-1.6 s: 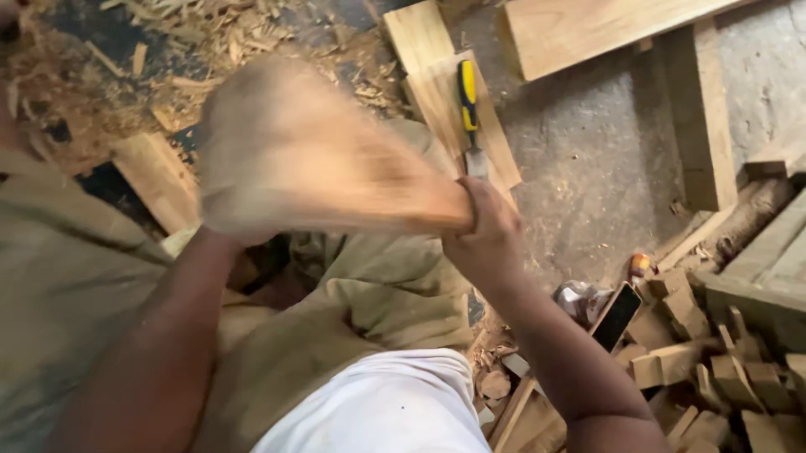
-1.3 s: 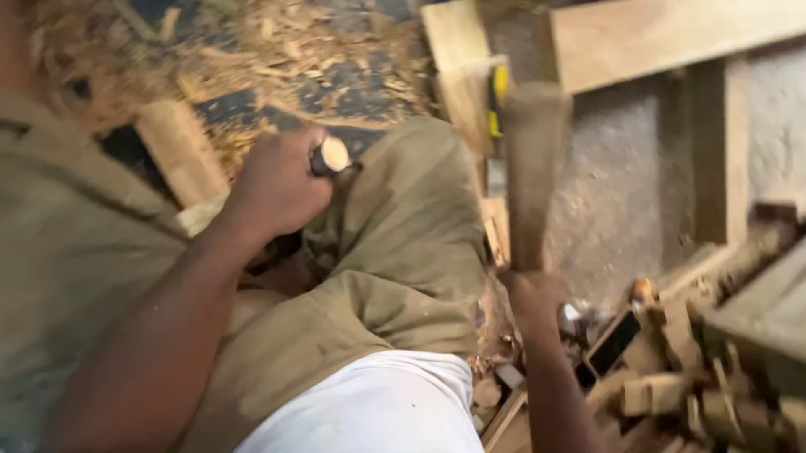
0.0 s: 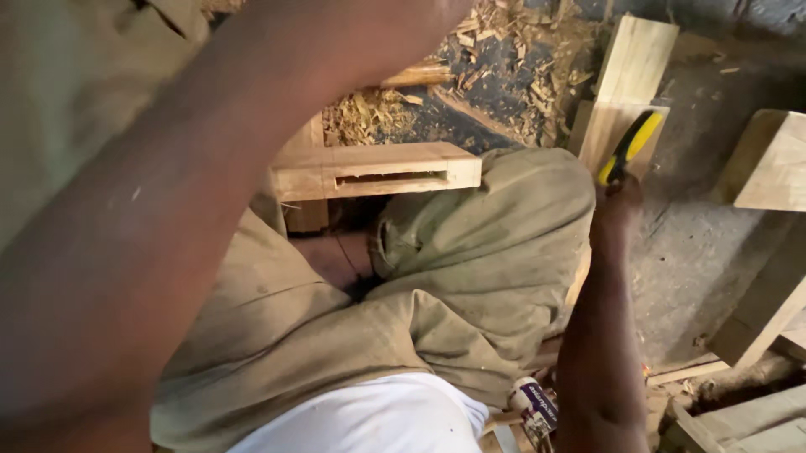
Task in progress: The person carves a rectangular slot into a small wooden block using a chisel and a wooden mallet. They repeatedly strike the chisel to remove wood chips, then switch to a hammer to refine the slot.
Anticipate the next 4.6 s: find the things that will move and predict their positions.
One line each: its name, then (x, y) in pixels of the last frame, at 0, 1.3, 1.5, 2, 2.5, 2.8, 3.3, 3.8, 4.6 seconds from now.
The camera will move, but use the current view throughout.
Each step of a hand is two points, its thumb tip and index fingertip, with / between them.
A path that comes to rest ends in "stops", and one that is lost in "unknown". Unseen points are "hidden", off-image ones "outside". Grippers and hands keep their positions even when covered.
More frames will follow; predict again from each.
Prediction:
yellow and black handled chisel: (623, 157) (297, 253) (303, 235) (494, 164) (443, 197) hidden hidden hidden (350, 205)
left hand: (476, 22)/(440, 21) (434, 201)/(374, 176) (426, 198)/(375, 177) (541, 190)/(509, 156) (508, 226)/(466, 202) (456, 224)/(428, 208) (428, 213)/(406, 204) (427, 203)/(407, 196) (400, 230)/(372, 229)
right hand: (597, 178)/(626, 166) (514, 12)/(510, 7) (510, 12)/(504, 10) (492, 6)/(486, 11) outside/(517, 13) (210, 204)/(354, 205) (232, 417)/(395, 296) (170, 239)/(339, 247) (598, 82)/(542, 55)

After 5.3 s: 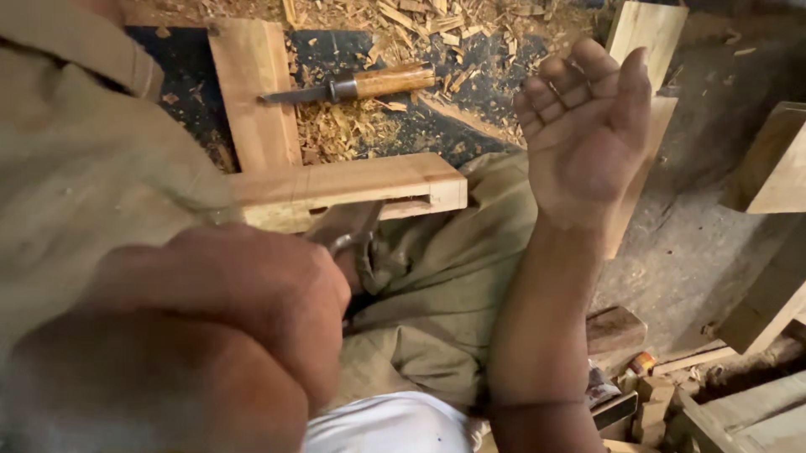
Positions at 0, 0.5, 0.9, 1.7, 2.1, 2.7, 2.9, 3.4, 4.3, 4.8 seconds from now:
yellow and black handled chisel: (343, 233) (367, 319) (456, 353) hidden hidden (446, 292) (452, 301) (379, 356) (457, 391) (430, 401)
left hand: (386, 362)/(331, 364) (474, 331)/(429, 327) (544, 374)/(505, 344) (507, 358)/(471, 339) (486, 326)/(456, 313) (495, 306)/(464, 296) (496, 304)/(464, 301) (466, 368)/(414, 358) (533, 429)/(480, 401) (494, 358)/(461, 349)
right hand: (653, 64)/(583, 52) (633, 65)/(564, 53) (640, 78)/(567, 65) (293, 432)/(400, 357) (337, 388)/(400, 323) (723, 204)/(650, 132) (702, 112)/(658, 94) (666, 70)/(607, 60) (661, 57)/(600, 46) outside/(314, 439)

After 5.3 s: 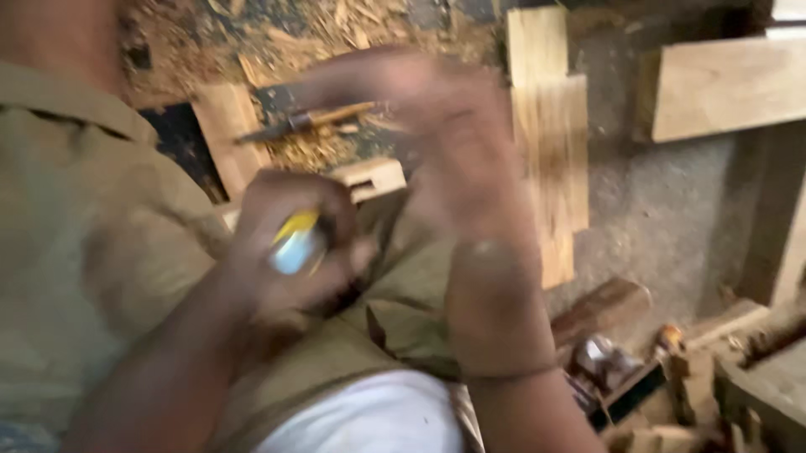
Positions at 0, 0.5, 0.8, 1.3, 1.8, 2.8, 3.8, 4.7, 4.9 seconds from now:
yellow and black handled chisel: hidden (234, 235) (321, 116) (378, 107) (192, 109) (279, 191) (352, 150) (246, 51) (420, 7)
left hand: (358, 251)/(325, 253) (324, 220)/(285, 229) (390, 211)/(360, 202) (409, 210)/(383, 208) (330, 243)/(295, 239) (349, 313)/(317, 304) (385, 240)/(363, 240) (185, 76)/(189, 38) (239, 117)/(221, 90)
right hand: (419, 113)/(346, 101) outside/(442, 15) outside/(429, 13) (470, 0)/(430, 15) (475, 5)/(441, 13) (465, 10)/(433, 26) (444, 12)/(421, 18) (337, 132)/(324, 116) (428, 56)/(432, 20)

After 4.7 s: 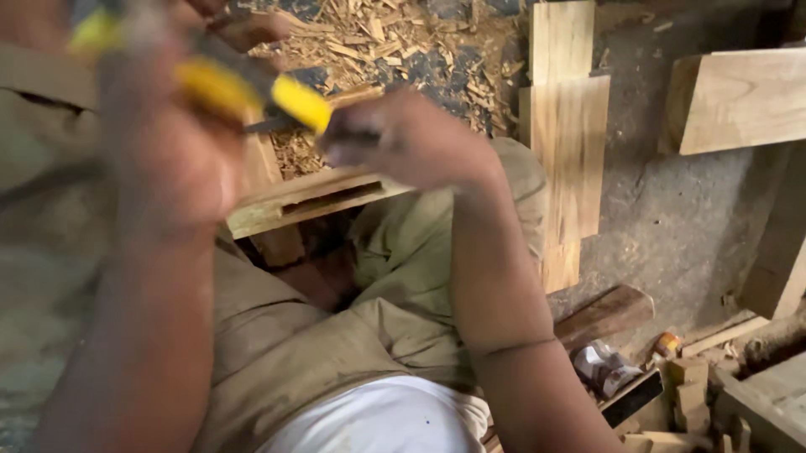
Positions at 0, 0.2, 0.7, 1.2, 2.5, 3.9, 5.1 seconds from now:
yellow and black handled chisel: (258, 91) (443, 16) (440, 15) (446, 83) stops
wooden-handled chisel: (346, 99) (346, 99) (327, 99) (323, 69) stops
wooden block with slot: (315, 201) (315, 201) (315, 201) (326, 213) (349, 185) (378, 181) (384, 183)
left hand: (197, 92)/(203, 49) (252, 121)/(235, 92) (306, 109)/(298, 95) (261, 229)/(250, 203) (285, 208)/(308, 169) (350, 200)/(346, 171) (366, 215)/(363, 186)
right hand: (350, 142)/(338, 124) (448, 63)/(453, 26) (431, 53)/(463, 32) (373, 206)/(365, 155) (372, 142)/(382, 101) (456, 39)/(452, 50) (455, 35)/(449, 36)

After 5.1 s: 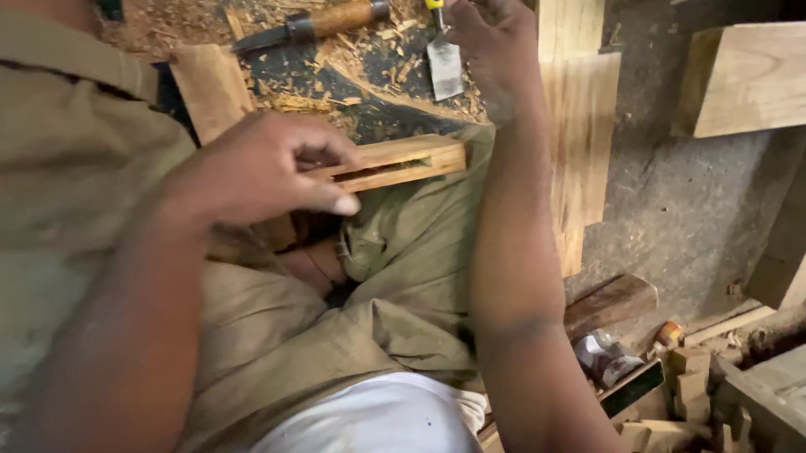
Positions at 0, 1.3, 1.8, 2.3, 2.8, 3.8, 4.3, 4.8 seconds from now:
wooden mallet: (607, 306) (592, 308) (607, 297) (502, 233) (504, 226) (550, 227) (599, 159) (535, 224)
wooden-handled chisel: (309, 25) (365, 123) (368, 143) (371, 166) (375, 194) (354, 165) (341, 146) (356, 138)
wooden block with slot: (371, 165) (278, 262) stops
left hand: (351, 200)/(349, 168) (360, 165)/(365, 140) unknown
right hand: outside/(446, 0) (542, 311)/(591, 335) (558, 320)/(560, 322) (499, 340)/(498, 329) (487, 326)/(495, 311) (499, 335)/(504, 309) (557, 269)/(592, 233) (500, 313)/(508, 277)

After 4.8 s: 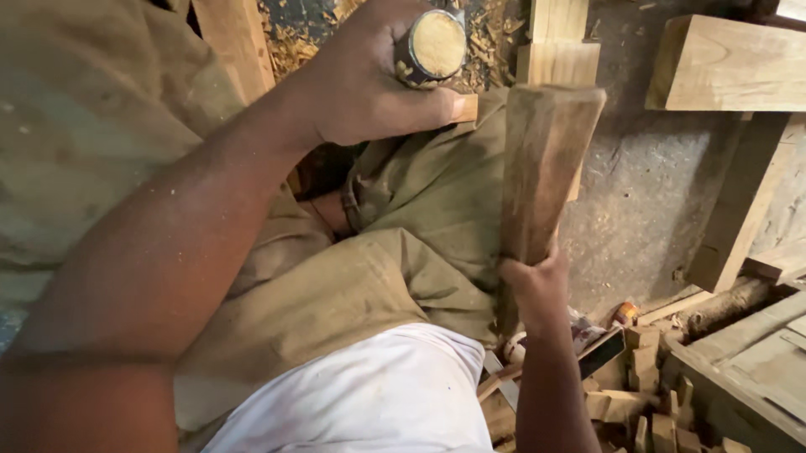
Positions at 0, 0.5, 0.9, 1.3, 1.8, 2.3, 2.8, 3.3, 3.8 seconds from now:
wooden mallet: (544, 176) (535, 164) (533, 164) (528, 161) (525, 163) (527, 161) (526, 160) (523, 163) (731, 224)
wooden-handled chisel: (431, 50) (429, 43) (434, 46) (426, 31) (370, 60) (409, 26) (426, 24) (412, 21) (446, 44)
left hand: (449, 104)/(439, 79) (456, 100)/(467, 48) (457, 111)/(465, 65) (450, 86)/(434, 70) (419, 17)/(403, 34) (448, 52)/(424, 57) (452, 62)/(438, 58) (446, 60)/(427, 59) (460, 94)/(449, 73)
right hand: (505, 261)/(512, 232) (499, 251)/(508, 226) (501, 253)/(507, 226) (502, 250)/(507, 226) (499, 250)/(508, 219) (501, 253)/(509, 220) (500, 251)/(507, 219) (501, 252)/(508, 223) (581, 263)/(587, 231)

